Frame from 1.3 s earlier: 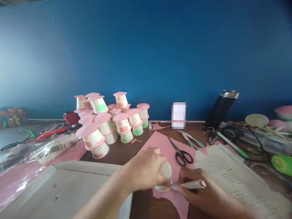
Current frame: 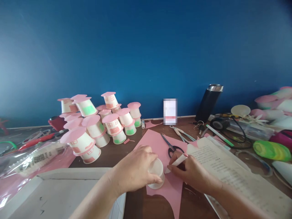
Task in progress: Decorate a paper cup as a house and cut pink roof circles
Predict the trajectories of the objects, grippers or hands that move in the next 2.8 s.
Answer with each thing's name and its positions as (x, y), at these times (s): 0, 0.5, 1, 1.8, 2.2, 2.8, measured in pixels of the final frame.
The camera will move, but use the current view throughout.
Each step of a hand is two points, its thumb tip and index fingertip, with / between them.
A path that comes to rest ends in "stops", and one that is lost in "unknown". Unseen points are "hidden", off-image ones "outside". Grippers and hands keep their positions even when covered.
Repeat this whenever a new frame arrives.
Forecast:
white marker with pink end: (178, 162) (176, 157) (173, 154) (173, 153) (172, 151) (166, 146)
right hand: (169, 164)/(173, 167) (168, 158)/(170, 163) (166, 155)/(170, 161) (164, 154)/(172, 163) (163, 154)/(172, 164) (159, 151)/(165, 159)

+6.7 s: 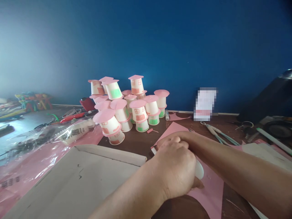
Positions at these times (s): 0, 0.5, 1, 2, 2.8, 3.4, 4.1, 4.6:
plain white paper cup: (198, 171) (198, 171) (199, 171) hidden (225, 122) (215, 116) (223, 117) (223, 117)
white marker with pink end: (154, 151) (153, 152) (161, 137) outside (273, 165) (262, 164) (258, 165) (265, 165)
small pink marker cap: (150, 131) (150, 131) (150, 131) (150, 131) (150, 131) (150, 131) (172, 141) (196, 152)
left hand: (208, 188)/(195, 163) (206, 188)/(195, 162) (206, 188)/(188, 169) (218, 127)/(194, 99) (181, 134)/(174, 126) (183, 126)/(180, 118) (152, 129)/(151, 133) (195, 154)/(198, 152)
right hand: (164, 145)/(167, 138) (162, 150)/(166, 140) (163, 145)/(163, 138) outside/(287, 149) (250, 161)/(249, 146) (243, 162)/(243, 146) (240, 163)/(237, 151) (244, 164)/(229, 157)

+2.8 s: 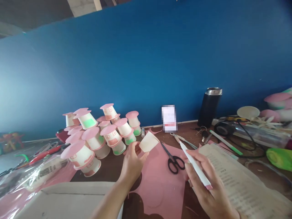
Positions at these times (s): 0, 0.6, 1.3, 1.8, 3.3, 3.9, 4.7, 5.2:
plain white paper cup: (149, 142) (158, 134) (161, 134) stops
white marker with pink end: (196, 165) (191, 166) (189, 168) (189, 168) (179, 165) (210, 137) stops
pink paper sheet with curved cutouts: (161, 179) (161, 179) (161, 179) (161, 179) (161, 179) (161, 179) (164, 177) (152, 161)
black-handled scissors: (172, 159) (172, 159) (172, 159) (172, 159) (172, 159) (172, 159) (177, 164) (193, 148)
small pink marker cap: (126, 152) (126, 152) (143, 158) (160, 165) (168, 172) (197, 139) stops
left hand: (147, 151)/(142, 144) (153, 141)/(149, 134) (126, 150)/(127, 154) (159, 168)/(161, 165) (165, 175)/(166, 172) (149, 164)/(153, 158) (141, 160)/(140, 164) (127, 146)/(125, 145)
right hand: (187, 165)/(186, 153) (186, 167)/(183, 153) (185, 168)/(180, 158) (182, 169)/(176, 165) (172, 167)/(173, 173) (176, 162)/(175, 153) (177, 165)/(176, 168) (207, 155)/(195, 153)

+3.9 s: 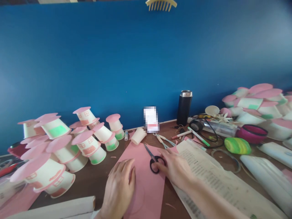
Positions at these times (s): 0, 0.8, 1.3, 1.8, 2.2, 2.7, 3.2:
pink paper sheet with curved cutouts: (143, 178) (146, 179) (132, 165) (120, 160) (128, 160) (143, 155) (148, 154)
black-handled scissors: (154, 159) (157, 163) (169, 145) (164, 155) (161, 162) (172, 152) (173, 154)
left hand: (131, 168)/(135, 161) (123, 166)/(122, 170) (104, 153)/(103, 152) (98, 151)/(96, 150) (104, 152)/(104, 143) (110, 158)/(129, 152) (148, 178)/(143, 166)
right hand: (157, 161)/(156, 152) (156, 164)/(156, 167) (178, 151)/(170, 150) unknown

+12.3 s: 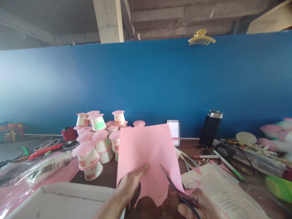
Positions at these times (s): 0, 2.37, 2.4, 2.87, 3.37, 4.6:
pink paper sheet with curved cutouts: (149, 159) (152, 159) (152, 159) (153, 159) hidden (164, 167)
black-handled scissors: (178, 192) (186, 197) (185, 197) (183, 198) (183, 194) (182, 195)
left hand: (147, 165)/(152, 166) (151, 167)/(147, 164) (151, 167)/(147, 163) (150, 168)/(148, 162) unknown
right hand: (172, 207)/(182, 217) (193, 210)/(181, 212) (192, 209)/(181, 212) (186, 211)/(179, 215) (181, 200)/(180, 208) (178, 201)/(181, 214)

